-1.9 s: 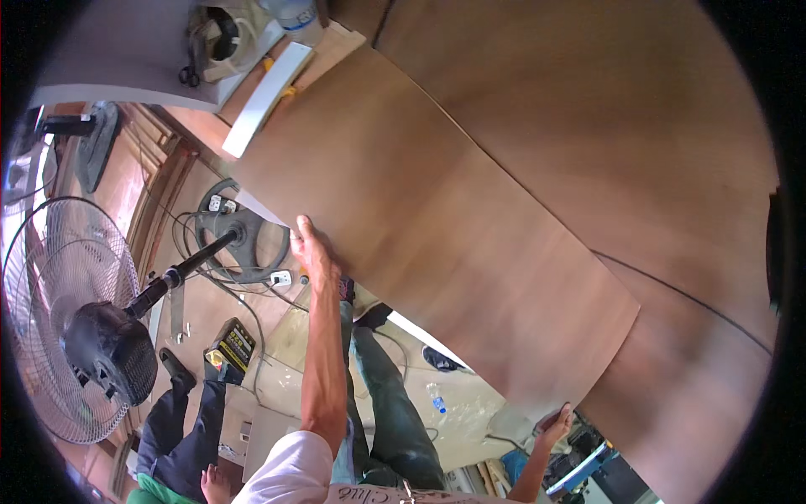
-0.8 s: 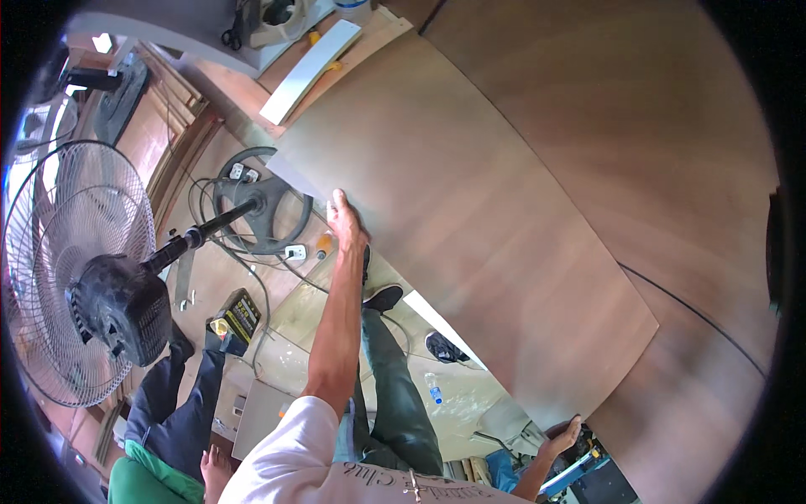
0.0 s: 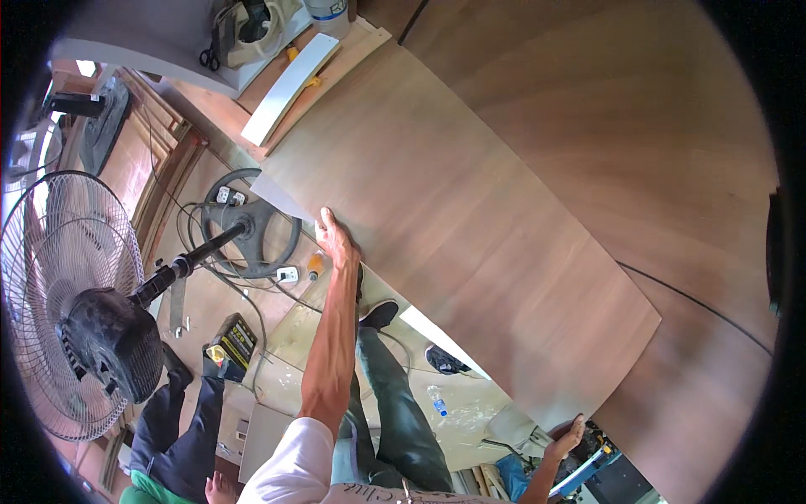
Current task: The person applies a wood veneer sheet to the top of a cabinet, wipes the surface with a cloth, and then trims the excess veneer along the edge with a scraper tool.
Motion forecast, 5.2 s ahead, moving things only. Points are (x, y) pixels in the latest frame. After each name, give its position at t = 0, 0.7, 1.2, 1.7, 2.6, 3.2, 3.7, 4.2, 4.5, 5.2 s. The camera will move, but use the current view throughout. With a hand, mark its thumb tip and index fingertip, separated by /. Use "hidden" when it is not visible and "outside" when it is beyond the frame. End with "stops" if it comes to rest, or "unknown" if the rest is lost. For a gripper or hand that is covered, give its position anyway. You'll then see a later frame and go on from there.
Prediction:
wood veneer sheet: (453, 233) (468, 233) (475, 242) (482, 247) (478, 210) (450, 236) (459, 229) (475, 254) (483, 258) (469, 252)
left hand: (325, 208)/(329, 219) (324, 204)/(329, 209) (316, 211)/(323, 221) (330, 217)/(330, 239) (408, 72)/(399, 53) (404, 113)/(394, 96) (356, 254)/(340, 253) (345, 252)/(329, 248) (344, 248)/(327, 245) (337, 248)/(318, 246)
right hand: (584, 417)/(576, 417) (567, 408)/(558, 417) (562, 402)/(554, 408) (560, 399)/(551, 407) (571, 404)/(563, 417) (572, 406)/(564, 420) (567, 401)/(559, 416) (547, 396)/(540, 398) (537, 382)/(528, 388) (526, 366)/(520, 368)

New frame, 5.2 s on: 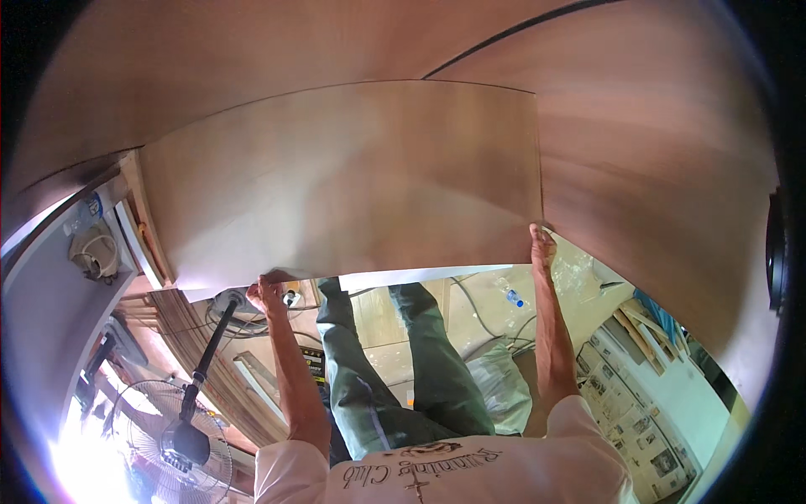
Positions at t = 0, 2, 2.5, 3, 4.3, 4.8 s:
wood veneer sheet: (353, 180) (382, 175) (382, 174) (366, 178) (348, 178) (347, 181)
left hand: (261, 275)/(254, 282) (293, 267)/(301, 260) (298, 266)/(308, 263) stops
right hand: (532, 225)/(532, 229) (532, 223)/(531, 227) (531, 220)/(533, 225) (530, 230)/(554, 234) (424, 107)/(433, 84) (416, 113)/(419, 91)

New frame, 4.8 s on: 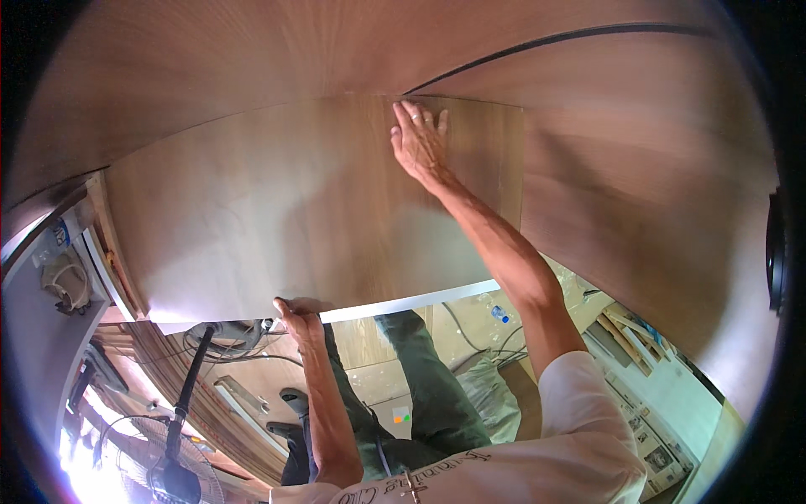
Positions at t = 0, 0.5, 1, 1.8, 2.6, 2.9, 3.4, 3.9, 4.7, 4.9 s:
wood veneer sheet: (321, 204) (321, 199) (318, 197) (312, 199) (287, 196) (348, 195) (381, 197) (398, 197) (381, 194) (386, 186)
left hand: (276, 300)/(285, 293) (276, 296)/(287, 285) (273, 300)/(286, 295) (286, 283)/(299, 293) (276, 295)/(282, 292) (281, 295)/(288, 287) (404, 280)/(408, 271) (407, 277)/(414, 269) (405, 282)/(414, 271) (413, 278)/(419, 266)
right hand: (396, 128)/(400, 104) (465, 131)/(485, 115) (484, 124)/(510, 116) (517, 262)/(529, 255) (519, 246)/(511, 246) (520, 240)/(517, 242) (524, 248)/(518, 253) (527, 249)/(520, 252) (538, 250)/(549, 227) (506, 154)/(518, 139)

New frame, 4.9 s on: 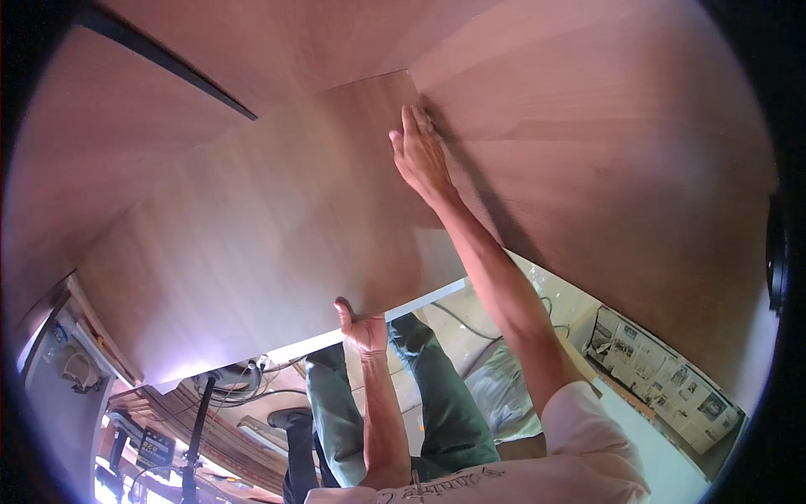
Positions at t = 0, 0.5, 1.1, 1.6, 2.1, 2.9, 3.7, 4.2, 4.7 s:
wood veneer sheet: (277, 220) (264, 228) (280, 234) (290, 235) (295, 239) (283, 228) (284, 226) (277, 230) (261, 232)
right hand: (392, 134)/(405, 109) (378, 94)/(394, 72) (428, 215)/(421, 194) (463, 284)/(458, 278) (438, 304)/(431, 297) (447, 335)/(440, 331) (456, 264)/(451, 258) (388, 112)/(406, 92) (388, 101)/(405, 77)

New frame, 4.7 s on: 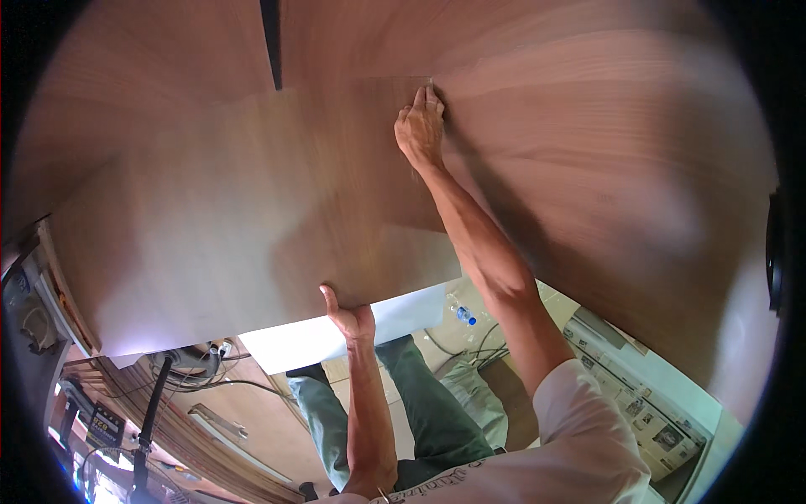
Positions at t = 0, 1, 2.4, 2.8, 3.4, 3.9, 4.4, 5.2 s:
wood veneer sheet: (258, 208) (259, 215) (277, 217) (247, 251) (238, 237) (238, 226) (232, 226) (175, 244)
white laminate sheet: (338, 330) (338, 330) (373, 335) (339, 326) (343, 329) (355, 327) (336, 325) (336, 325)
left hand: (322, 288)/(331, 271) (325, 288)/(335, 269) (317, 290)/(326, 269) (310, 291)/(320, 268) (325, 287)/(331, 276) (336, 277)/(347, 277) (326, 284)/(337, 276) (223, 345)/(226, 337)
right hand: (408, 105)/(428, 86) (404, 106)/(419, 87) (443, 284)/(447, 290) (396, 343)/(396, 337) (381, 343)/(377, 337) (384, 345)/(385, 336) (391, 345)/(389, 340) (174, 210)/(166, 179)

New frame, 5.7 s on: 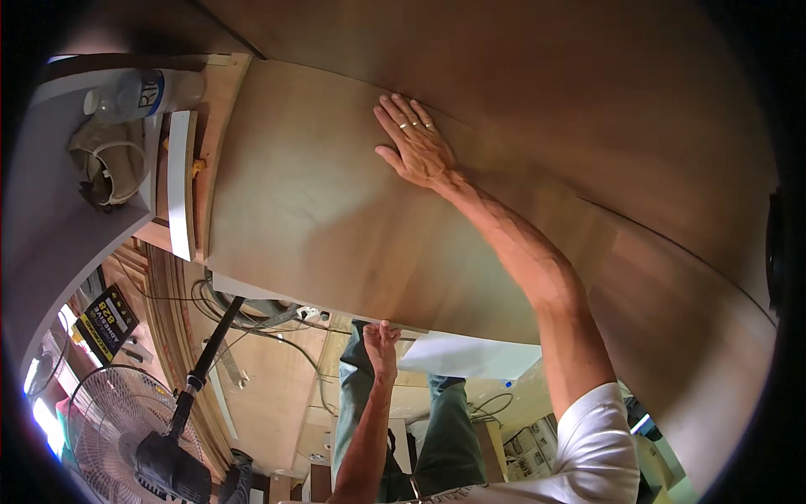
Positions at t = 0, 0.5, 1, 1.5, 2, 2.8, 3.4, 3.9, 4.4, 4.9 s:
wood veneer sheet: (390, 214) (335, 213) (324, 230) (320, 239) (359, 223) (399, 226) (390, 224) (378, 217) (360, 220) (382, 233)
grey-white laminate sheet: (271, 294) (271, 294) (256, 292) (246, 297) (254, 300) (272, 292) (260, 294) (250, 294) (246, 303) (293, 316)
left hand: (383, 322)/(381, 327) (390, 321)/(387, 321) (357, 315)/(358, 308) (338, 308)/(341, 309) (328, 306)/(332, 306) (263, 286)/(266, 288) (267, 287)/(265, 289) (263, 288)/(262, 293) (262, 298)/(260, 301) (264, 331)/(265, 332)
right hand: (378, 147)/(382, 108) (306, 121)/(301, 85) (280, 111)/(268, 81) (309, 245)/(303, 219) (403, 326)/(405, 309) (400, 317)/(397, 315) (395, 304)/(386, 307) (391, 309)/(382, 311) stops

